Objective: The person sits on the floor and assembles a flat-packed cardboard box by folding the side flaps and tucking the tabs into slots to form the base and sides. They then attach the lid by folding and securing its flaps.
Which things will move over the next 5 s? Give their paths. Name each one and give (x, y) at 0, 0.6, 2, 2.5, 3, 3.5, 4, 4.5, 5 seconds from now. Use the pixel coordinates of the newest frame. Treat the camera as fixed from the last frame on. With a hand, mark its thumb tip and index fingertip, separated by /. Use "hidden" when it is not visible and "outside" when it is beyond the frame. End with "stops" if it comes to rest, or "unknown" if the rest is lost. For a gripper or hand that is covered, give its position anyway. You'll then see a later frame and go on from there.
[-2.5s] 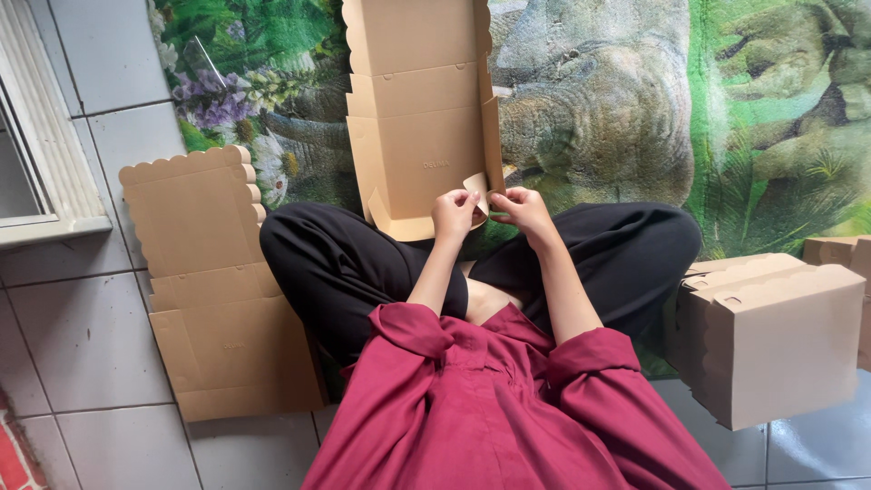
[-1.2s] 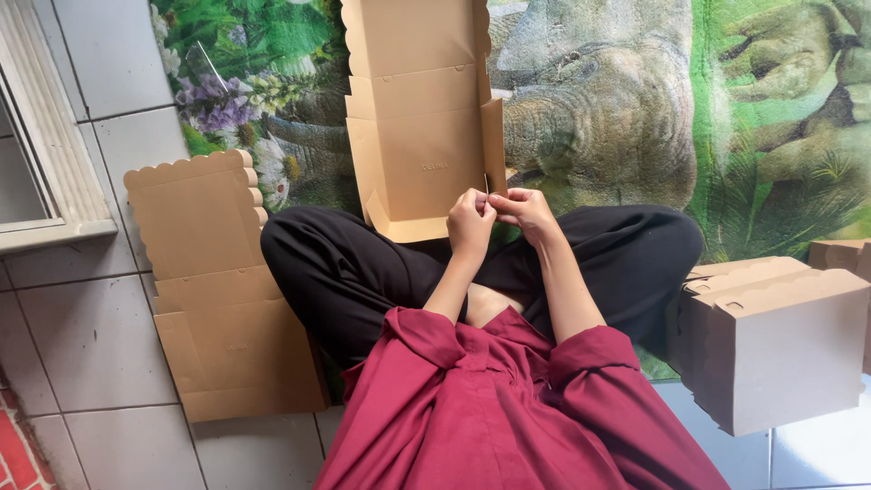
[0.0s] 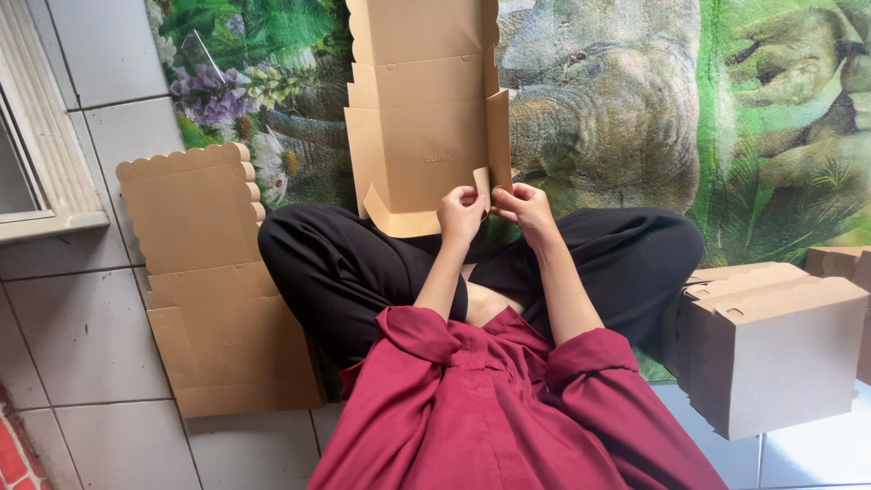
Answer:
left hand: (483, 198)/(477, 191) (487, 196)/(480, 189) (479, 198)/(487, 186) (484, 218)/(489, 196) (486, 217)/(491, 198) (483, 194)/(480, 189) (485, 189)/(481, 183) (490, 184)/(487, 179) (357, 202)/(351, 200)
right hand: (490, 190)/(496, 193) (485, 192)/(492, 193) (482, 196)/(498, 194) (489, 189)/(495, 194) (491, 188)/(494, 193) (490, 185)/(509, 179) (478, 185)/(485, 184) (490, 178)/(497, 178) (367, 228)/(373, 209)

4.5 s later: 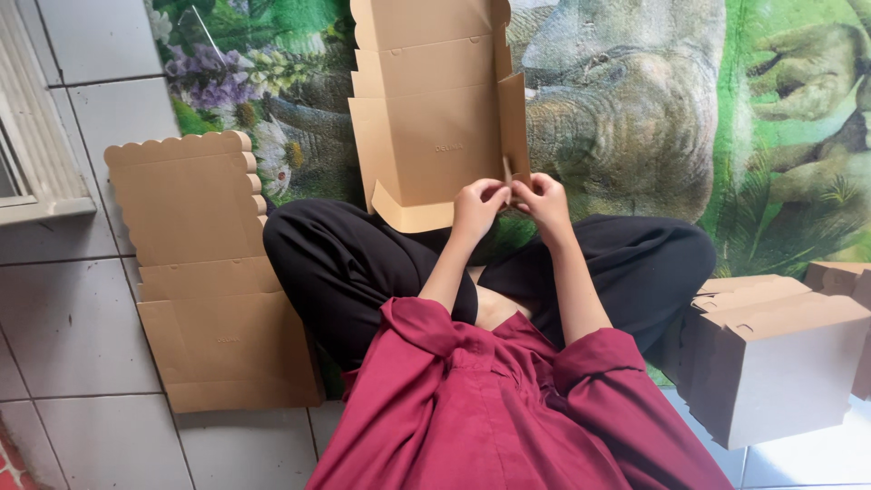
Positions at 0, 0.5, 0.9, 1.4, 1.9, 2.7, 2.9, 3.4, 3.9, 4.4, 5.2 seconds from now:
partly folded brown cardboard box: (438, 94) (436, 92) (444, 80) (447, 72) (447, 73) (439, 75) (439, 75) (441, 74) (435, 67) stops
left hand: (509, 189)/(505, 184) (368, 201)/(362, 198) (379, 191)/(382, 183) (400, 175)/(386, 163) (412, 175)/(399, 168) (415, 182)/(403, 175) (413, 182)/(401, 175) (411, 184)/(401, 177) (398, 179)/(375, 162) (405, 185)/(406, 170) (375, 172)/(343, 153)
right hand: (508, 183)/(515, 183) (380, 229)/(388, 210) (411, 173)/(420, 183) (411, 166)/(420, 175) (410, 204)/(414, 183) (417, 180)/(424, 173) (407, 183)/(419, 175) (411, 179)/(418, 175) (409, 186)/(414, 176) (415, 177)/(421, 173) (421, 173)/(422, 167)

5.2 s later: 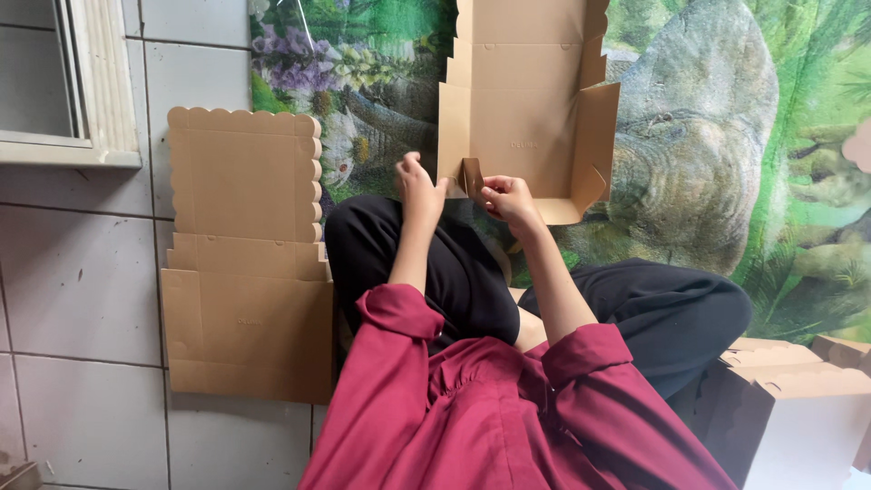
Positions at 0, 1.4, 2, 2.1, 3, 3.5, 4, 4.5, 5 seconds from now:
left hand: (444, 179)/(418, 155) (475, 183)/(466, 178) (476, 184)/(468, 181) (475, 182)/(466, 179) (477, 180)/(467, 177) (479, 190)/(470, 184) (477, 186)/(462, 192) (465, 185)/(459, 190) (464, 200)/(458, 203)

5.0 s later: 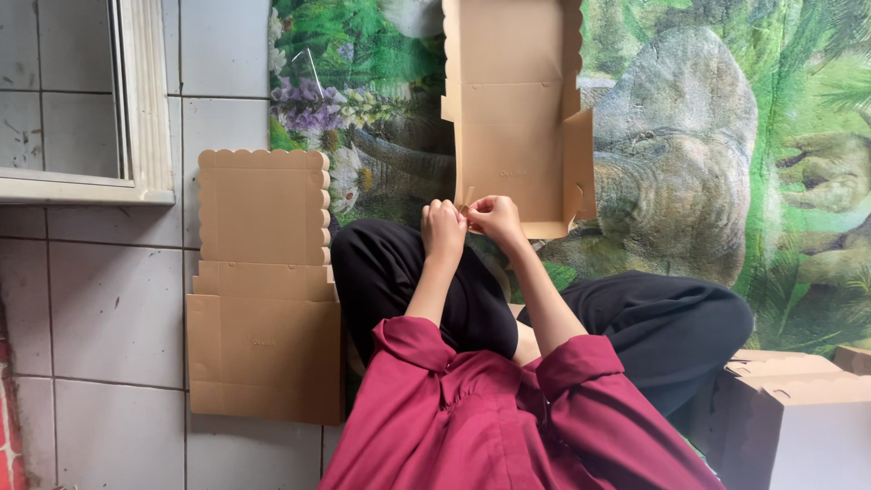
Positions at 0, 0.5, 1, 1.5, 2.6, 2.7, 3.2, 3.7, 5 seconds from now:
partly folded brown cardboard box: (513, 121) (518, 124) (521, 124) (520, 126) (524, 126) (524, 127) (523, 137) (517, 148) (522, 159)
left hand: (458, 218)/(453, 220) (461, 208)/(457, 208) (462, 214)/(456, 217) (465, 219)/(458, 213) (461, 215)/(460, 214) (466, 216)/(463, 216) (459, 231)/(467, 224) (463, 215)/(458, 216) (550, 255)/(549, 253)
right hand: (466, 216)/(467, 213) (468, 210)/(469, 207) (468, 211)/(471, 207) (465, 208)/(465, 201) (462, 207)/(464, 202) (464, 202)/(464, 204) (475, 232)/(485, 232) (458, 243)/(470, 236) (566, 253)/(572, 245)

